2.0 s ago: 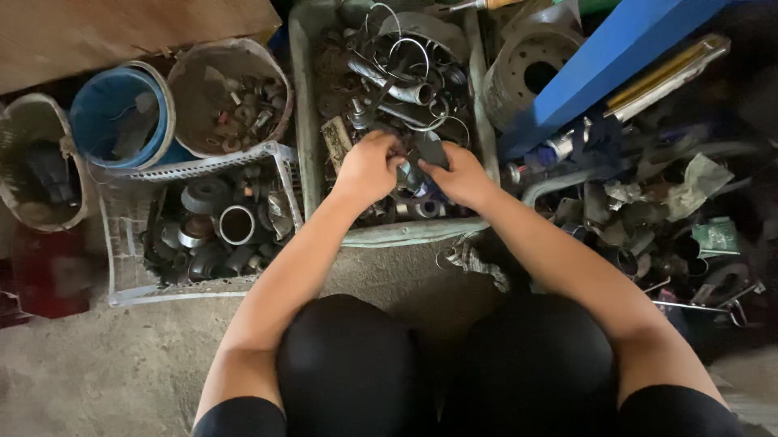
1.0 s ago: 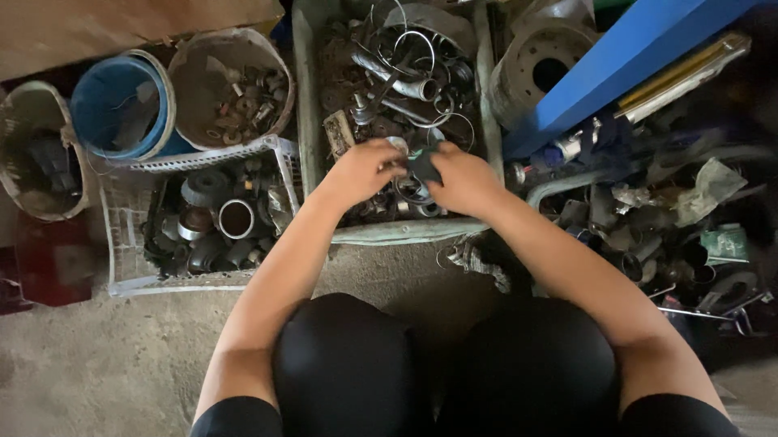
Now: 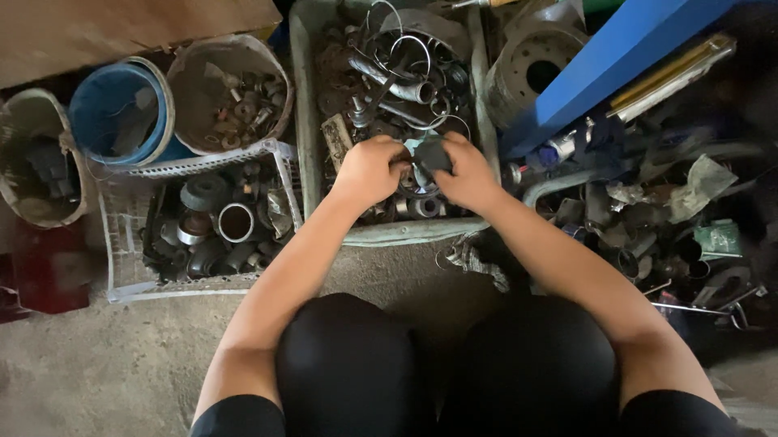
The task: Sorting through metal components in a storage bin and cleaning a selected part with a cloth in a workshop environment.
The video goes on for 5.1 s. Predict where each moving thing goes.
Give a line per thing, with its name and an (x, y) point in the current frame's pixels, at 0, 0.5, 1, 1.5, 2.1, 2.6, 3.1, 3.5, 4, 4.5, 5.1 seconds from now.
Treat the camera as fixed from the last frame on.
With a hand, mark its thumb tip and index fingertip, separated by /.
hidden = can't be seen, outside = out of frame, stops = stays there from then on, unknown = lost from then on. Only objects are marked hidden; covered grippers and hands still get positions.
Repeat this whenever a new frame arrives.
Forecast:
gray, green and purple cloth: (428, 158) (434, 153) (435, 154) (437, 151) (441, 145) (424, 172) (424, 169) (437, 153) (437, 151) (447, 144) (472, 63)
large thin metal ring: (407, 160) (412, 156) (412, 154) (411, 156) (417, 146) (416, 147) (416, 147) (415, 148) (409, 148) (419, 154) (427, 76)
left hand: (405, 166)/(405, 156) (402, 162)/(402, 151) (398, 157)/(394, 149) (393, 150)/(386, 145) (400, 154)/(401, 151) (400, 180)/(405, 164) (408, 184)/(402, 171) (400, 156)/(401, 144) (389, 140)/(388, 133) (398, 157)/(400, 152) (401, 80)/(401, 71)
right hand: (438, 170)/(433, 151) (431, 158)/(437, 147) (431, 157)/(433, 151) (432, 158)/(431, 156) (436, 148)/(434, 152) (424, 192)/(426, 173) (438, 190)/(429, 166) (428, 161)/(432, 152) (429, 163)/(428, 162) (444, 150)/(444, 147) (463, 69)/(459, 69)

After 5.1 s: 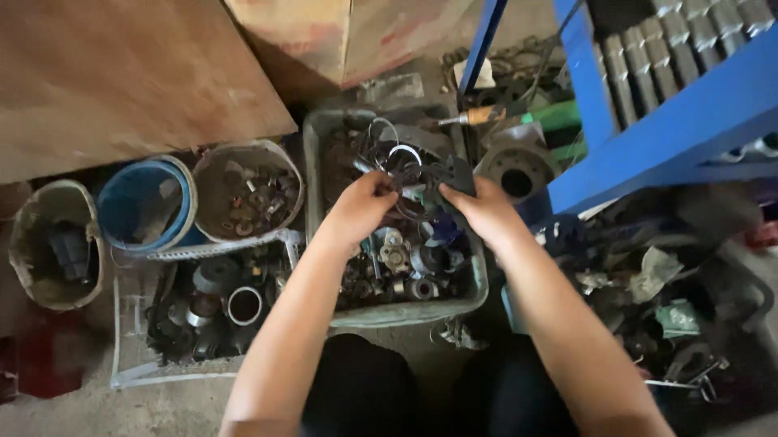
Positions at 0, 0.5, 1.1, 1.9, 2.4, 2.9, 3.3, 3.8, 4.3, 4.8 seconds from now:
gray, green and purple cloth: (450, 185) (476, 189) (460, 190) (454, 195) (463, 186) (463, 190) (464, 192) (456, 200) (453, 199) (449, 197)
large thin metal ring: (416, 193) (443, 193) (436, 190) (431, 189) (439, 186) (436, 185) (436, 191) (422, 193) (430, 192) (420, 197)
left hand: (395, 196)/(396, 188) (426, 207)/(425, 196) (419, 179)/(422, 177) (422, 169)/(424, 177) (424, 160)/(428, 167) (392, 169)/(418, 167) (428, 167)/(434, 181) (395, 177)/(403, 198) (428, 173)/(428, 189) (396, 180)/(405, 186)
right hand: (443, 189)/(441, 188) (468, 192)/(467, 188) (450, 188)/(448, 190) (440, 201)/(442, 192) (449, 190)/(452, 189) (459, 186)/(456, 193) (449, 197)/(452, 193) (446, 198)/(446, 197) (441, 207)/(444, 201) (443, 198)/(444, 197)

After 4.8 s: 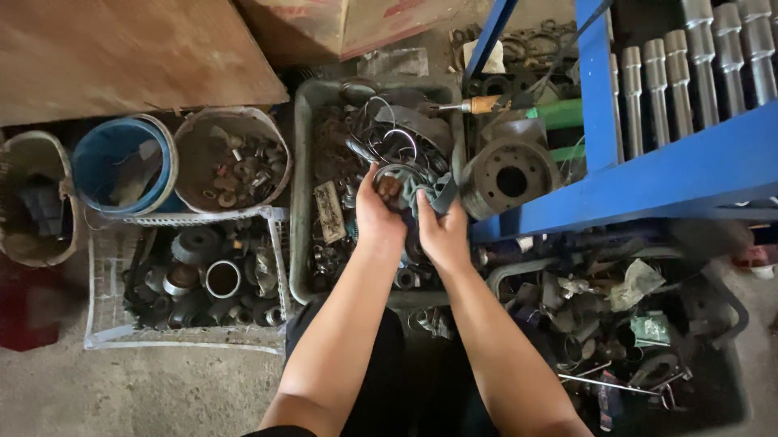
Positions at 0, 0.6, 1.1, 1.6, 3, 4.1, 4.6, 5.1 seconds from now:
gray, green and purple cloth: (428, 193) (429, 206) (435, 200) (459, 195) (428, 219) (442, 206) (448, 214) (418, 223)
large thin metal ring: (399, 187) (408, 187) (417, 188) (426, 190) hidden hidden hidden hidden
left hand: (375, 165)/(384, 174) (418, 169)/(406, 180) (394, 153)/(404, 185) (399, 163)/(422, 166) (334, 178)/(336, 171) (302, 160)/(309, 158) (339, 219)/(323, 213) (314, 231)/(317, 219)
right hand: (421, 194)/(422, 191) (417, 216)/(422, 206) (418, 205)/(423, 196) (451, 196)/(449, 200) (422, 216)/(441, 217) (433, 210)/(451, 207) (440, 215)/(459, 211) (409, 225)/(421, 217)

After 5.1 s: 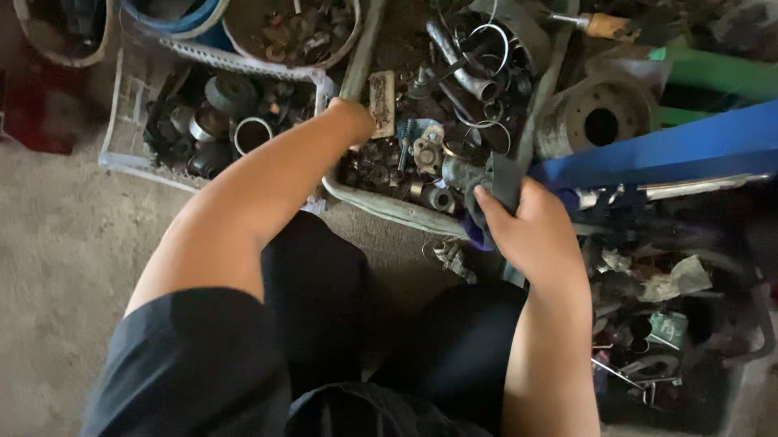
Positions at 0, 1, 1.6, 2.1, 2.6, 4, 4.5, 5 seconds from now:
gray, green and purple cloth: (489, 191) (485, 192) (555, 180) (576, 178) (555, 141) (545, 164) (547, 148) (544, 179)
small thick metal ring: hidden hidden (479, 148) (534, 163) (588, 139) (524, 159) (529, 141) (535, 157)
left hand: (349, 148)/(355, 136) (335, 155)/(344, 146) (461, 129)/(469, 118) (526, 130)/(521, 130) (487, 90)/(510, 94) (526, 152)/(529, 133) (525, 119)/(530, 122) (511, 189)/(524, 158)
right hand: (478, 190)/(493, 184) (475, 192)/(487, 181) (561, 182)/(550, 173) (583, 181)/(561, 158) (631, 169)/(607, 142) (540, 166)/(540, 152) (549, 156)/(539, 142) (537, 193)/(540, 187)

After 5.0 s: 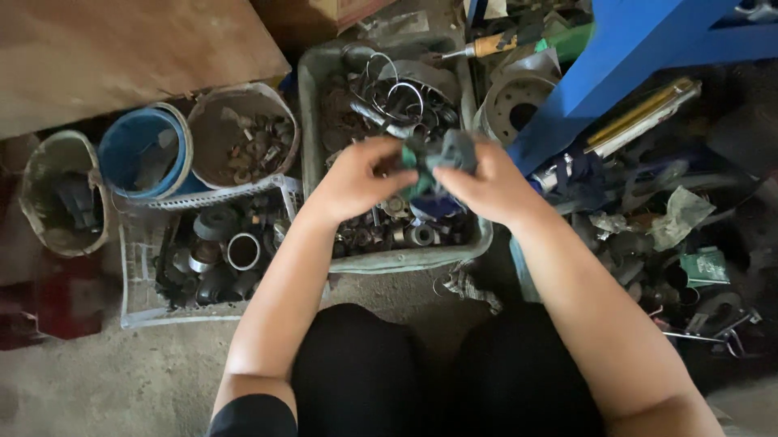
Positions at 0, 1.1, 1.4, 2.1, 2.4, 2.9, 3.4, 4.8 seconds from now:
gray, green and purple cloth: (438, 164) (427, 142) (429, 169) (430, 140) (420, 140) (418, 141) (421, 145) (428, 156)
small thick metal ring: (422, 152) (413, 133) (417, 163) (422, 147) (419, 145) (419, 128) (417, 131) (414, 147)
left hand: (414, 182)/(415, 156) (402, 149)/(404, 138) (405, 184)/(408, 161) (396, 141)/(409, 128) (392, 141)/(390, 120) (403, 146)/(389, 130) (401, 146)/(400, 134) (407, 175)/(404, 153)
right hand: (438, 176)/(443, 171) (435, 144)/(434, 135) (432, 167)/(430, 161) (440, 149)/(433, 143) (438, 147)/(431, 141) (441, 143)/(438, 131) (439, 143)/(431, 136) (436, 157)/(434, 147)

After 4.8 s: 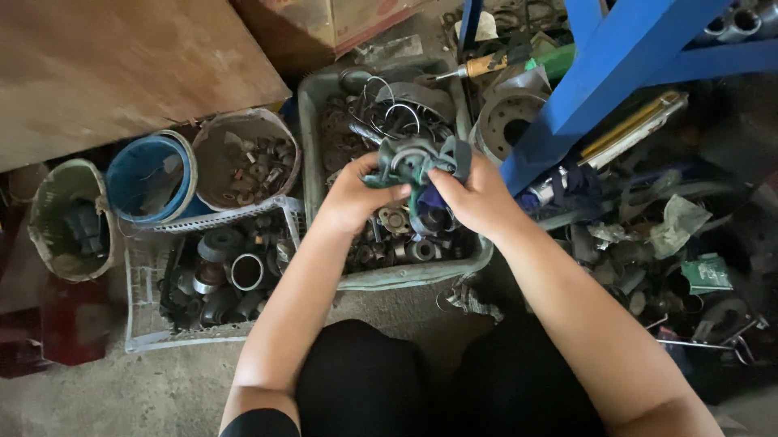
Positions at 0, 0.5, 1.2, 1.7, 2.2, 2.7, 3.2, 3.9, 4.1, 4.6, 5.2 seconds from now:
gray, green and purple cloth: (425, 172) (423, 178) (431, 179) (425, 214) (427, 199) (428, 175) (427, 184) (428, 228) (432, 192) (433, 202) (432, 245)
small thick metal ring: (412, 164) (409, 167) (413, 164) (412, 204) (417, 186) (415, 164) (414, 167) (416, 230) (417, 188) (412, 187) (417, 242)
left hand: (407, 191)/(403, 170) (404, 193)/(404, 173) (409, 194)/(404, 163) (406, 230)/(410, 207) (405, 207)/(404, 182) (403, 181)/(403, 164) (403, 190)/(401, 171) (403, 254)/(408, 225) (410, 210)/(408, 188) (411, 216)/(410, 191) (405, 264)/(417, 241)
right hand: (433, 173)/(431, 163) (433, 174)/(427, 169) (435, 172)/(436, 169) (434, 214)/(433, 206) (435, 195)/(429, 185) (433, 168)/(425, 161) (437, 178)/(434, 174) (436, 234)/(443, 222) (436, 179)/(432, 177) (432, 189)/(431, 191) (434, 241)/(441, 237)

